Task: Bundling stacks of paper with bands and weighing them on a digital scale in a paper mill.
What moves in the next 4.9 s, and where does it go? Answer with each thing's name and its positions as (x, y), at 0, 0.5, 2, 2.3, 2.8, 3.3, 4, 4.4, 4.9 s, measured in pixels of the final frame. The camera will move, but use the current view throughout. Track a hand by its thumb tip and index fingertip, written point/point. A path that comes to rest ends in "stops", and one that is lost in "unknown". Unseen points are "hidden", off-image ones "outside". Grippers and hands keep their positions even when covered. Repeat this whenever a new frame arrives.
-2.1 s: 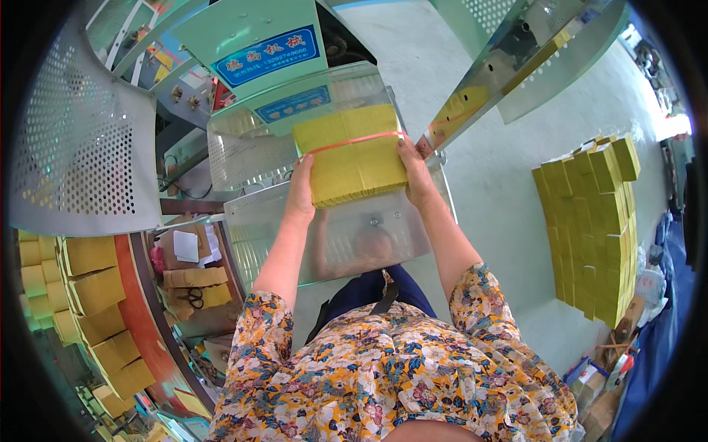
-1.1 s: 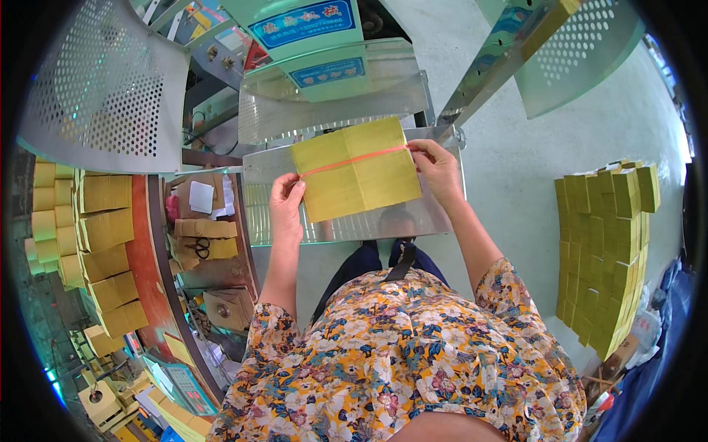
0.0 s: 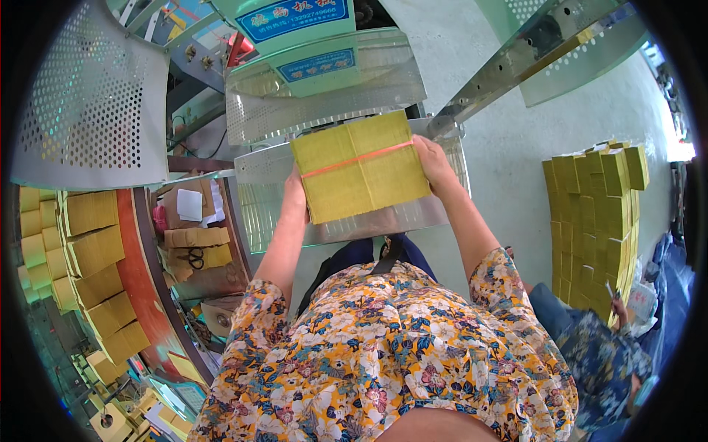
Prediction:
yellow paper bundle with red band: (361, 167) (359, 185) (520, 287) (565, 309) (612, 262) (643, 222) (643, 207) stops
left hand: (299, 162)/(314, 164) (273, 180)/(278, 151) (523, 271)/(516, 252) (589, 300)/(579, 274) (624, 243)/(617, 235) (648, 203)/(639, 199) (638, 198)/(637, 184) (637, 197)/(636, 184) (636, 206)/(641, 197)
right hand: (413, 139)/(403, 140) (435, 137)/(430, 118) (528, 283)/(520, 275) (560, 310)/(554, 302) (607, 282)/(601, 273) (643, 245)/(635, 237) (640, 229)/(632, 228) stops

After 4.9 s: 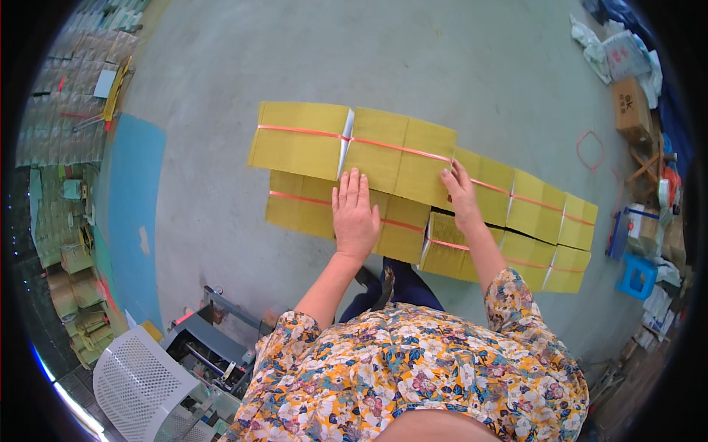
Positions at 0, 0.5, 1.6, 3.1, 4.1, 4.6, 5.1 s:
yellow paper bundle with red band: (399, 156) (405, 123) hidden hidden hidden hidden hidden
left hand: (371, 207)/(361, 176) (347, 301)/(332, 287) (334, 435)/(336, 433) outside stops
right hand: (444, 171)/(452, 161) (382, 250)/(376, 248) (293, 420)/(297, 419) outside stops

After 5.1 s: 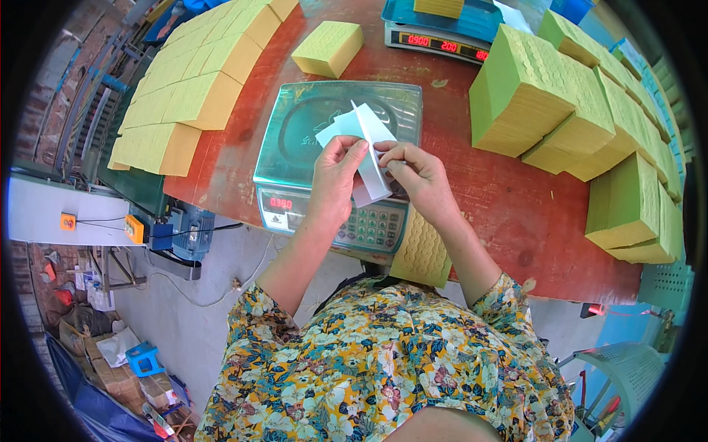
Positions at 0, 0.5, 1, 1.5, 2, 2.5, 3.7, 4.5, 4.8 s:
yellow paper stack: (520, 94) (520, 94) (520, 94) (520, 94) (520, 94) (520, 94) (492, 101) (531, 254) (534, 277)
white paper sheet: (367, 158) (370, 156) (358, 160) (434, 123) (517, 43) (511, 55) (490, 67) (525, 249) (541, 280)
white paper sheet: (375, 152) (391, 154) (373, 156) (496, 188) (503, 216) (504, 217) (506, 215) (503, 313) (484, 288)
left hand: (362, 141)/(363, 145) (362, 149)/(365, 151) (354, 156)/(358, 150) (396, 132)/(388, 46) (496, 28)/(492, 30) (494, 41)/(485, 42) (520, 48)/(501, 47) (575, 218)/(569, 202) (591, 266)/(602, 247)
right hand: (392, 167)/(385, 166) (412, 150)/(408, 140) (380, 151)/(391, 151) (522, 196)/(522, 208) (520, 224)/(523, 230) (521, 224)/(523, 229) (522, 223)/(526, 229) (507, 317)/(503, 306) (486, 294)/(479, 285)

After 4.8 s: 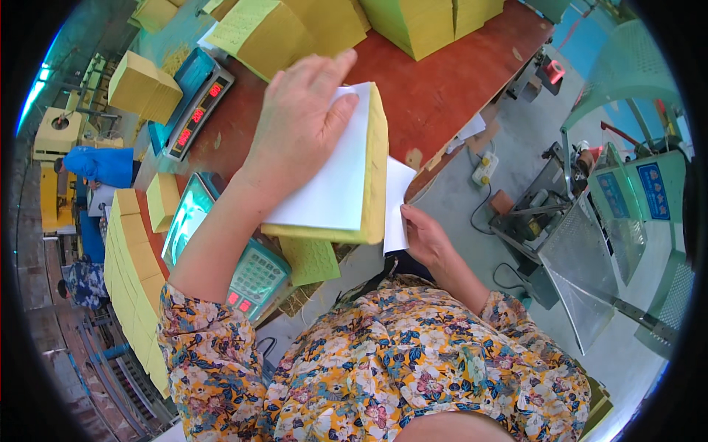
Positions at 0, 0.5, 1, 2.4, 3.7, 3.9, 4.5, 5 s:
yellow paper stack: (348, 171) (335, 146) (406, 157) (487, 212) (497, 213) (492, 205) (490, 181) (489, 176)
white paper sheet: (327, 177) (304, 134) (321, 136) hidden hidden hidden hidden hidden
white paper sheet: (396, 204) (395, 190) (486, 222) (530, 239) (538, 225) (540, 222) (533, 227) (531, 227)
left hand: (351, 97)/(348, 69) (294, 114)/(292, 88) (332, 140)/(352, 129) (446, 157)/(460, 167) (458, 165)/(470, 173) (454, 153)/(464, 160) (462, 114)/(466, 125) (460, 106)/(465, 115)
right hand: (404, 207)/(391, 208) (409, 196)/(403, 201) (516, 233)/(510, 231) (532, 248)/(531, 243) (546, 243)/(538, 235) (533, 240)/(528, 230) (524, 227)/(520, 226) (525, 224)/(522, 226)

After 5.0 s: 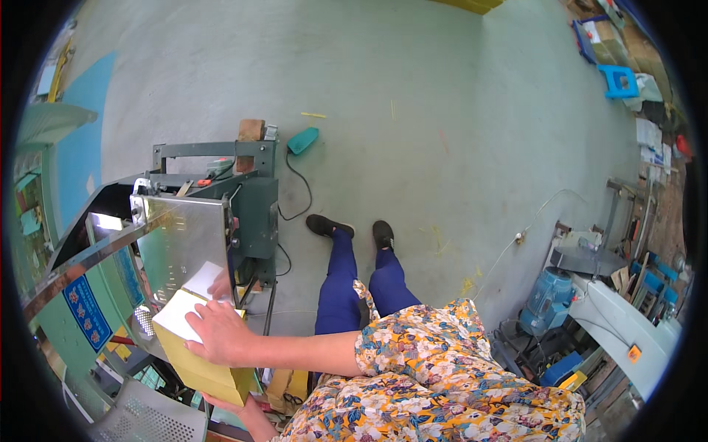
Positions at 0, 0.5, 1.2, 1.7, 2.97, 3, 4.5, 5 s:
yellow paper stack: (207, 351) (204, 354) (210, 347) (217, 342) (201, 312) (200, 313) (139, 296) (144, 280)
white paper sheet: (185, 317) (188, 316) (186, 312) (194, 299) hidden hidden hidden hidden
left hand: (201, 392)/(200, 371) (201, 391)/(201, 367) (204, 385)/(203, 363) (215, 380)/(213, 358) (205, 356)/(214, 336) (203, 352)/(212, 334) (187, 311)/(170, 314) (181, 323)/(162, 319)
right hand: (190, 344)/(194, 321) (190, 343)/(195, 321) (197, 338)/(201, 315) (208, 322)/(205, 293) (164, 264)/(174, 263) (164, 265)/(172, 263) (128, 308)/(101, 293) (109, 269)/(87, 266)

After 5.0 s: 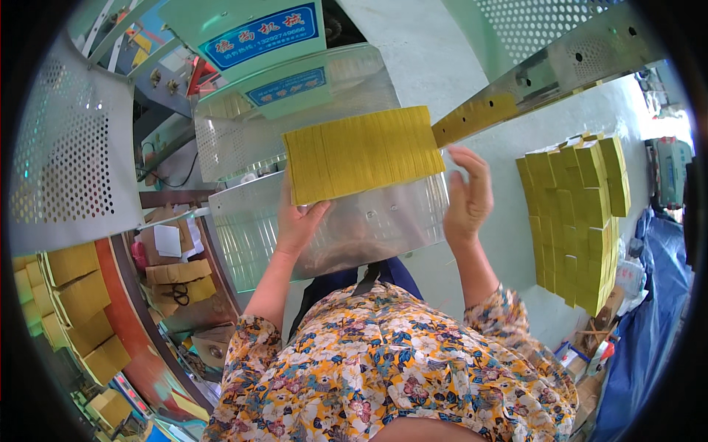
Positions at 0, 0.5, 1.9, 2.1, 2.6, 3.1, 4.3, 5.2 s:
yellow paper stack: (363, 154) (361, 150) (322, 199) (328, 199) (345, 188) (340, 144) (348, 140) (328, 181)
left hand: (331, 204)/(300, 165) (325, 195)/(304, 163) (244, 207)/(260, 192) (251, 212)/(267, 196) (278, 200)/(293, 182) (282, 150)/(290, 138) (291, 143)/(307, 133) (271, 213)/(269, 207)
right hand: (452, 176)/(458, 151) (413, 179)/(417, 157) (378, 176)/(372, 161) (384, 178)/(376, 164) (412, 170)/(399, 151) (402, 127)/(386, 115) (403, 126)/(388, 118) (385, 149)/(378, 142)

